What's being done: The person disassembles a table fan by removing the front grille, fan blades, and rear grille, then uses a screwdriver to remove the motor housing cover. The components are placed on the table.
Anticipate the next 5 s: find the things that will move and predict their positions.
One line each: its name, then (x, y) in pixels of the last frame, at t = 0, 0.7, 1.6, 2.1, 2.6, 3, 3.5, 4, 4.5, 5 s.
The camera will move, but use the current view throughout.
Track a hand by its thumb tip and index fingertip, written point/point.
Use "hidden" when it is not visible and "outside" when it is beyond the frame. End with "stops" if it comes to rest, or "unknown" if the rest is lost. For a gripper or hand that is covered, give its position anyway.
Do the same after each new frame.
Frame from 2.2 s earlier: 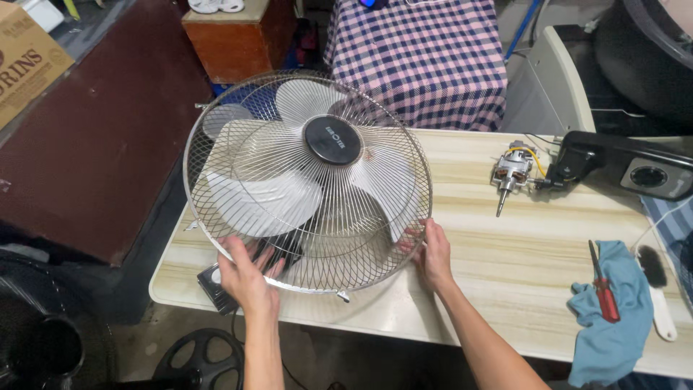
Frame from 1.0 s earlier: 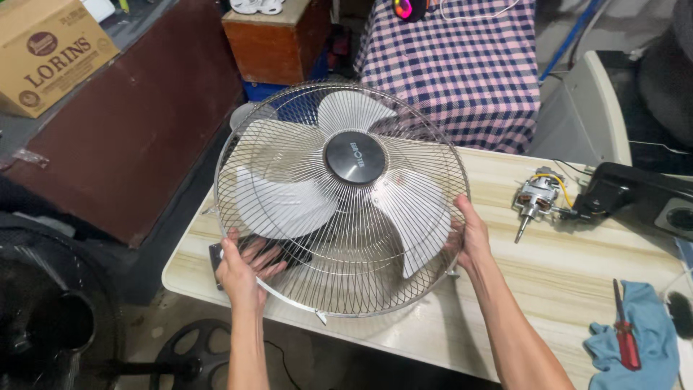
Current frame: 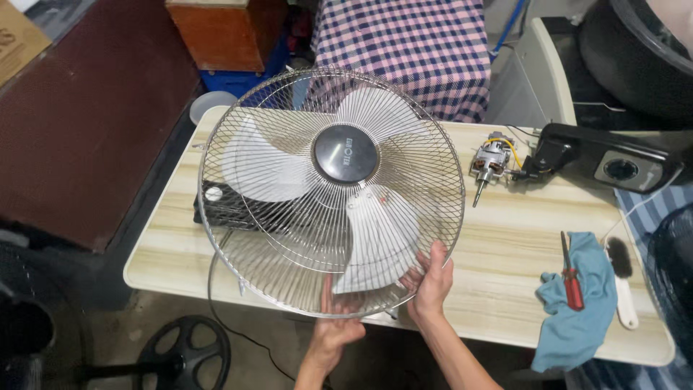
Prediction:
front wire fan grille with black badge: (341, 169) (345, 159) (349, 151) (346, 154) (344, 161) (353, 159) (345, 169) (346, 165) (351, 160) (353, 173)
gray three-blade fan propeller: (338, 177) (437, 181) (432, 170) (427, 176) (388, 178) (416, 148) (421, 119) (421, 118) (437, 113) (418, 137)
fan body with rear wire grille: (327, 198) (412, 201) (407, 193) (402, 199) (371, 201) (395, 170) (410, 141) (411, 140) (423, 136) (400, 160)
left hand: (346, 314)/(330, 276) (344, 278)/(333, 261) (400, 293)/(323, 285) (394, 298)/(344, 280) (271, 281)/(265, 274) (275, 269)/(272, 269) (267, 282)/(270, 277) (267, 273)/(272, 266) (265, 273)/(251, 274) (236, 201)/(214, 206)
right hand: (439, 247)/(436, 246) (461, 195)/(459, 183) (457, 195)/(442, 198) (458, 199)/(442, 199) (458, 201)/(448, 200) (450, 141)/(461, 125) (413, 78)/(401, 77) (409, 76)/(407, 82) (474, 132)/(447, 135) (471, 191)/(459, 180)

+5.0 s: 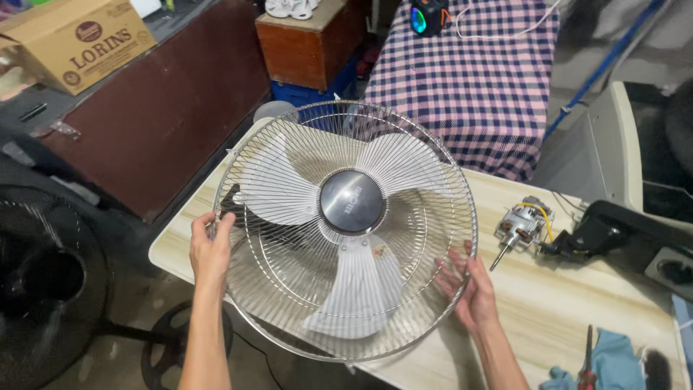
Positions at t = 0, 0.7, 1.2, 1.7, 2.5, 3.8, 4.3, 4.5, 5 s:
front wire fan grille with black badge: (350, 212) (355, 218) (355, 223) (351, 245) (351, 269) (468, 240) (428, 256) (445, 263) outside
gray three-blade fan propeller: (349, 213) (256, 258) stops
fan body with rear wire grille: (340, 227) (253, 266) stops
left hand: (230, 216)/(214, 215) (236, 221)/(225, 223) (235, 226)/(225, 227) (222, 252)/(220, 248) (198, 248)/(194, 233) (288, 271)/(291, 264) (251, 285)/(262, 267) (277, 273)/(286, 269) (458, 328)/(466, 330)
right hand: (472, 261)/(465, 244) (482, 269)/(470, 253) (483, 269)/(470, 256) (473, 297)/(464, 282) (503, 300)/(481, 322) (532, 332)/(509, 355) (539, 355)/(506, 371) (570, 374)/(531, 384) outside

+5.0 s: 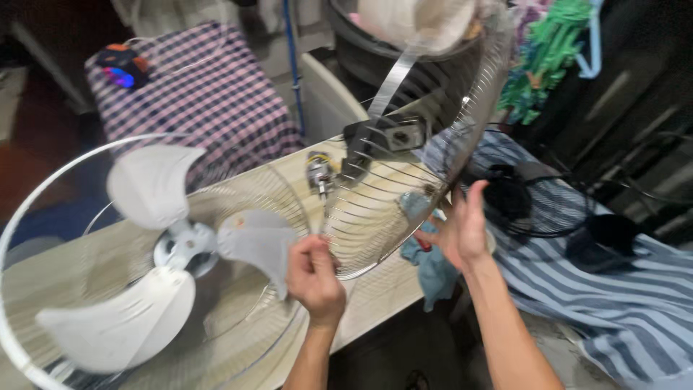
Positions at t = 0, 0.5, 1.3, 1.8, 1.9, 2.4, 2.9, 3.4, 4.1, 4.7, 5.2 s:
front wire fan grille with black badge: (422, 152) (578, 194) (533, 197) (530, 191) (529, 192) (527, 188) (522, 189) (546, 193) (532, 188) (539, 187) (536, 183)
left hand: (317, 244)/(323, 242) (461, 222)/(456, 216) (483, 232)/(473, 218) (488, 221)/(474, 219) (485, 222)/(472, 220) (462, 196)/(463, 206) (443, 204)/(444, 214) (384, 242)/(387, 245) (474, 219)/(458, 215) (469, 211)/(463, 206) (473, 218)/(460, 215)
right hand: (487, 192)/(446, 180) (622, 208)/(558, 171) (589, 252)/(569, 264) (618, 263)/(579, 251) (620, 263)/(580, 252) (615, 257)/(579, 247) (536, 277)/(524, 275) (490, 252)/(482, 253) (589, 252)/(560, 247) (581, 256)/(563, 246) (590, 267)/(565, 271)

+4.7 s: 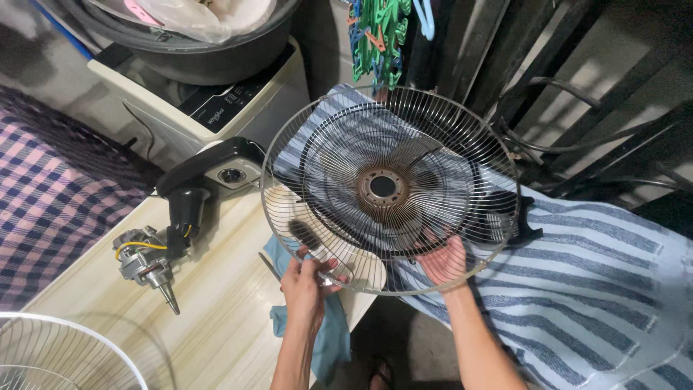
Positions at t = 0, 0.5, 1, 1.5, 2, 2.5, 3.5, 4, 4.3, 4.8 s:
front wire fan grille with black badge: (386, 188) (381, 184) (375, 193) (341, 216) (341, 216) (341, 216) (341, 216) (341, 216) hidden hidden
fan body with rear wire grille: (60, 355) (60, 355) (60, 355) (60, 355) (60, 355) (60, 355) (60, 355) outside outside outside
red-handled screwdriver: (272, 269) (272, 269) (272, 269) (272, 269) (272, 269) (269, 284) (172, 371) outside outside outside
left hand: (311, 260)/(309, 247) (321, 263)/(312, 252) (303, 271)/(317, 270) outside outside outside outside outside outside outside
right hand: (451, 235)/(433, 227) (461, 244)/(442, 248) (427, 280)/(417, 273) (256, 363)/(249, 360) outside (272, 299)/(273, 284) (179, 372)/(178, 337) outside outside outside

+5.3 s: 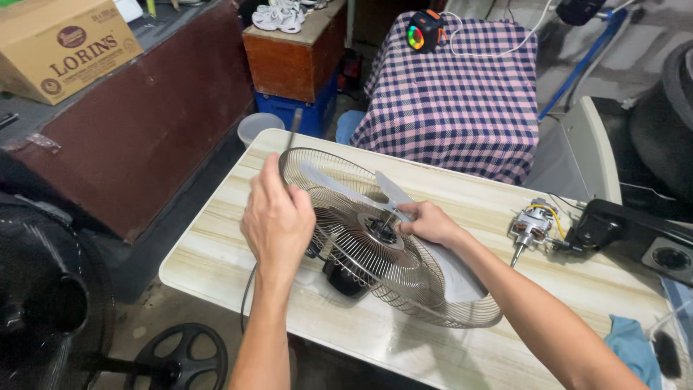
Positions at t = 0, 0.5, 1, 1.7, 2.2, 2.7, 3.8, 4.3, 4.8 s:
fan body with rear wire grille: (370, 241) (371, 241) (370, 244) (369, 243) (368, 243) (366, 243) (357, 246) stops
red-handled screwdriver: (287, 163) (295, 176) (387, 208) (393, 220) (399, 216) (400, 213) (405, 216) (394, 215) (397, 224)
left hand: (295, 185)/(279, 159) (301, 187)/(292, 173) (361, 216)/(361, 208) (385, 231)/(380, 228) (386, 225)/(380, 226) (382, 223)/(377, 228) (402, 236)/(393, 234) (385, 225)/(372, 234) (378, 241)/(370, 218)

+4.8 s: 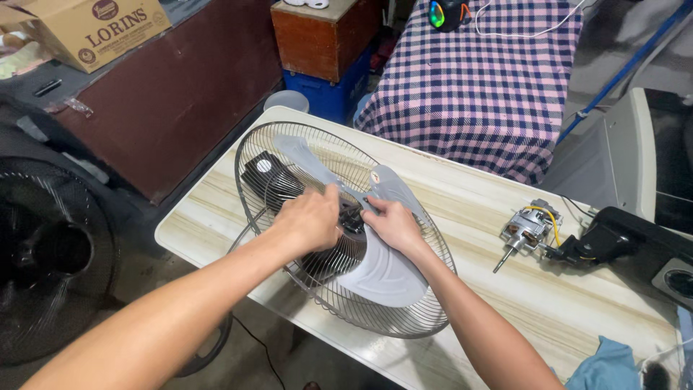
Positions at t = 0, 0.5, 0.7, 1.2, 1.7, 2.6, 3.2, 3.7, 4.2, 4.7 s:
gray three-blade fan propeller: (363, 203) (357, 202) (360, 200) (364, 208) (416, 200) outside outside outside outside outside
fan body with rear wire grille: (338, 235) (344, 234) (350, 233) (368, 227) stops
red-handled screwdriver: (340, 213) (337, 209) (337, 208) (335, 213) (360, 198) outside outside outside (630, 351) (592, 386)
left hand: (324, 229)/(322, 206) (322, 231)/(321, 211) (324, 228)/(327, 208) (324, 221)/(327, 207) (339, 205)/(345, 192) outside outside outside (632, 368)/(614, 357) outside/(570, 373)
right hand: (364, 214)/(369, 197) (362, 209)/(368, 207) (368, 200)/(366, 203) (372, 206)/(372, 202) (425, 196)/(424, 188) outside outside outside outside outside

